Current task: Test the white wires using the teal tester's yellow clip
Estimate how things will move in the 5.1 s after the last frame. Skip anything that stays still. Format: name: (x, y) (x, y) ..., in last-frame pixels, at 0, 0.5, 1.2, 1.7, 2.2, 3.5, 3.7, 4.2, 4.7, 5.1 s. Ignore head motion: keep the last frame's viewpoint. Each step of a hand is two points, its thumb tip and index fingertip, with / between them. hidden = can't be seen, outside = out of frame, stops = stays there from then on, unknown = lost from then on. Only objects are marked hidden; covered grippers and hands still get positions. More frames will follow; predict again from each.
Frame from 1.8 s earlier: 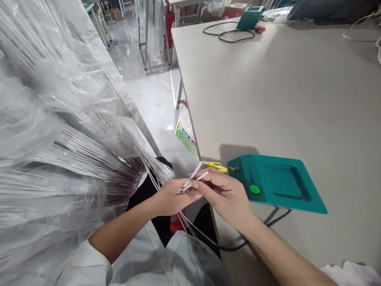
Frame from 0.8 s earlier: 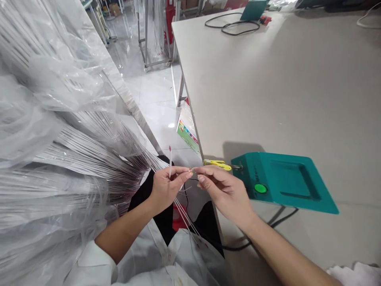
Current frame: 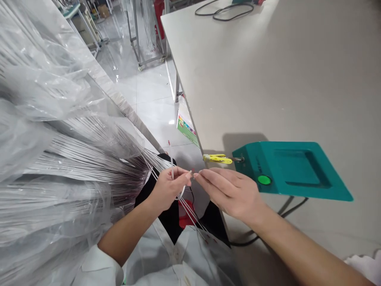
white wire with red tip: (186, 183) (191, 183) (193, 184) (195, 179) (192, 177) (193, 176) (194, 178) (191, 175) (187, 180) (192, 175)
white wire with red tip: (171, 160) (178, 162) (170, 166) (172, 171) (167, 167) (174, 174) (176, 176) (170, 173) (174, 171) (176, 157)
left hand: (194, 173)/(189, 181) (200, 182)/(195, 184) (196, 179)/(194, 179) (198, 178)/(197, 182) (194, 174)/(194, 175) (195, 176)/(195, 174) (195, 179)/(197, 177) (192, 174)/(192, 173) (193, 173)/(191, 175) (199, 165)/(197, 155)
right hand: (205, 181)/(192, 181) (200, 179)/(195, 180) (196, 174)/(192, 176) (204, 178)/(199, 178) (206, 167)/(199, 174) (203, 175)/(198, 173) (204, 175)/(198, 176) (200, 167)/(197, 176) (207, 178)/(203, 180) (228, 160)/(226, 161)

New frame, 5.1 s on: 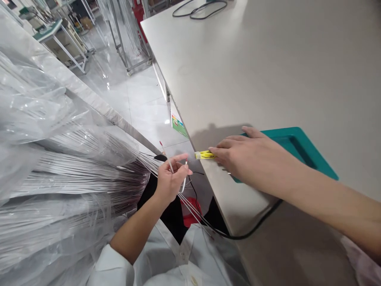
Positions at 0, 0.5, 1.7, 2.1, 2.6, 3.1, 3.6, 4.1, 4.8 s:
white wire with red tip: (185, 175) (193, 169) (181, 174) (182, 177) (183, 183) (199, 206) (199, 206) hidden hidden
white wire with red tip: (168, 159) (175, 152) (160, 154) (162, 164) (163, 170) (190, 174) (186, 175) (180, 172) (185, 181)
left hand: (190, 165)/(188, 155) (199, 160)/(195, 149) (187, 164)/(183, 163) (187, 175)/(186, 179) (187, 180)/(186, 180) (196, 190)/(199, 200) (184, 175)/(188, 171) (183, 173)/(185, 171) (187, 179)/(188, 184)
right hand: (217, 156)/(216, 157) (215, 152)/(223, 160) (204, 162)/(200, 153) (186, 175)/(181, 173) (200, 167)/(191, 162) (184, 182)/(181, 186) (181, 183)/(187, 195) (200, 165)/(194, 165) (187, 178)/(187, 179)

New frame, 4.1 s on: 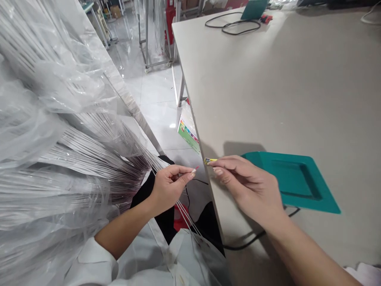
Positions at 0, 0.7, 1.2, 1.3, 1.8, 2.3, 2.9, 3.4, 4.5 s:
white wire with red tip: (190, 172) (197, 181) (196, 188) (196, 189) (193, 188) (191, 188) (193, 187) (192, 180) (203, 173)
yellow test clip: (212, 161) (212, 161) (212, 161) (212, 161) (212, 161) (212, 161) (212, 161) (219, 161) (220, 162)
left hand: (194, 174)/(195, 173) (200, 180)/(198, 186) (202, 183)/(200, 186) (202, 184)/(200, 188) (199, 181)/(197, 186) (197, 181)/(194, 185) (197, 187)/(200, 192) (198, 172)/(195, 158) (209, 168)/(207, 155)
right hand: (215, 170)/(209, 168) (201, 179)/(200, 180) (199, 175)/(197, 179) (198, 176)/(196, 180) (198, 175)/(195, 180) (208, 180)/(198, 180) (204, 184)/(200, 188) (225, 169)/(219, 163) (221, 167)/(224, 164)

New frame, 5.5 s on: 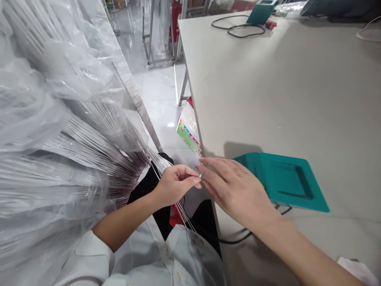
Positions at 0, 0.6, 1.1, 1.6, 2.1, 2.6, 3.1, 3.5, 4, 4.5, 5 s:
white wire with red tip: (198, 177) (202, 204) hidden hidden hidden hidden hidden hidden hidden hidden hidden
white wire with red tip: hidden hidden (196, 182) (196, 172) (195, 172) (197, 176) (197, 177) (195, 173) (197, 183) (200, 181) (198, 180)
left hand: (206, 179)/(200, 178) (193, 181)/(192, 172) (208, 191)/(204, 161) (202, 174)/(197, 174) (200, 175)/(196, 174) (202, 176)/(198, 177) (202, 175)/(199, 181) (197, 173)/(196, 177) (202, 182)/(196, 189) (201, 180)/(199, 183) (201, 179)/(199, 184)
right hand: (205, 176)/(197, 168) (226, 178)/(211, 166) (201, 180)/(196, 184) (206, 171)/(201, 172) (205, 171)/(201, 171) (202, 173)/(201, 174) (204, 173)/(203, 178) (207, 171)/(203, 169) (206, 181)/(200, 185) (204, 178)/(202, 180) (202, 176)/(199, 177)

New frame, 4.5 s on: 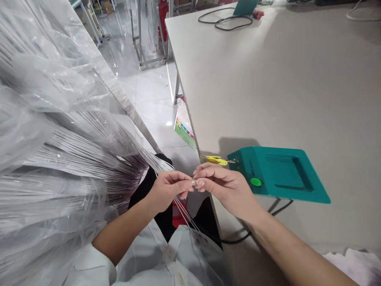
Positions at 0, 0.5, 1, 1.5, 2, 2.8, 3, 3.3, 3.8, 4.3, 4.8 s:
white wire with red tip: (193, 184) (191, 183) (190, 179) (182, 174) (188, 177) (183, 176) (186, 183) (184, 184) (189, 184) (189, 182) (184, 179)
left hand: (193, 182)/(193, 185) (194, 181)/(193, 186) (191, 178)/(189, 182) (184, 174)/(183, 176) (189, 178)/(187, 179) (186, 177)/(184, 179) (192, 182)/(189, 185) (192, 183)/(189, 189) (192, 186)/(192, 186) (187, 182)/(192, 182) (187, 180)/(186, 180)
right hand: (196, 180)/(195, 182) (195, 178)/(193, 179) (198, 181)/(192, 179) (201, 176)/(195, 172) (194, 177)/(193, 177) (196, 177)/(191, 167) (190, 181)/(187, 177) (192, 181)/(188, 181) (195, 180)/(191, 183) (195, 180)/(192, 187) (195, 176)/(192, 178)

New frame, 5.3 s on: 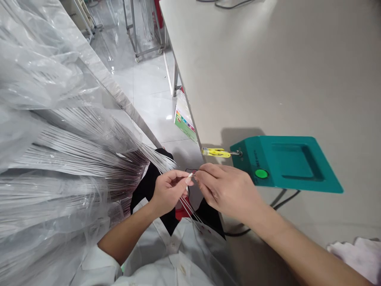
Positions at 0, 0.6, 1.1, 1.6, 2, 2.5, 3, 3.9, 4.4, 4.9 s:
white wire with red tip: (189, 178) (197, 166) (200, 163) (202, 161) (202, 163) (196, 164) (199, 161) (199, 163) (187, 183) (194, 199)
left hand: (191, 176)/(190, 176) (202, 158)/(201, 145) (205, 155)/(203, 142) (208, 158)/(205, 144) (207, 158)/(204, 144) (202, 157)/(198, 144) (204, 157)/(201, 143) (206, 158)/(201, 145) (191, 175)/(191, 174) (199, 198)/(200, 193)
right hand: (201, 178)/(198, 181) (224, 153)/(222, 154) (232, 151)/(230, 158) (234, 150)/(232, 157) (221, 158)/(217, 140) (220, 157)/(219, 141) (223, 154)/(225, 152) (219, 157)/(213, 137) (201, 175)/(194, 168) (199, 192)/(197, 185)

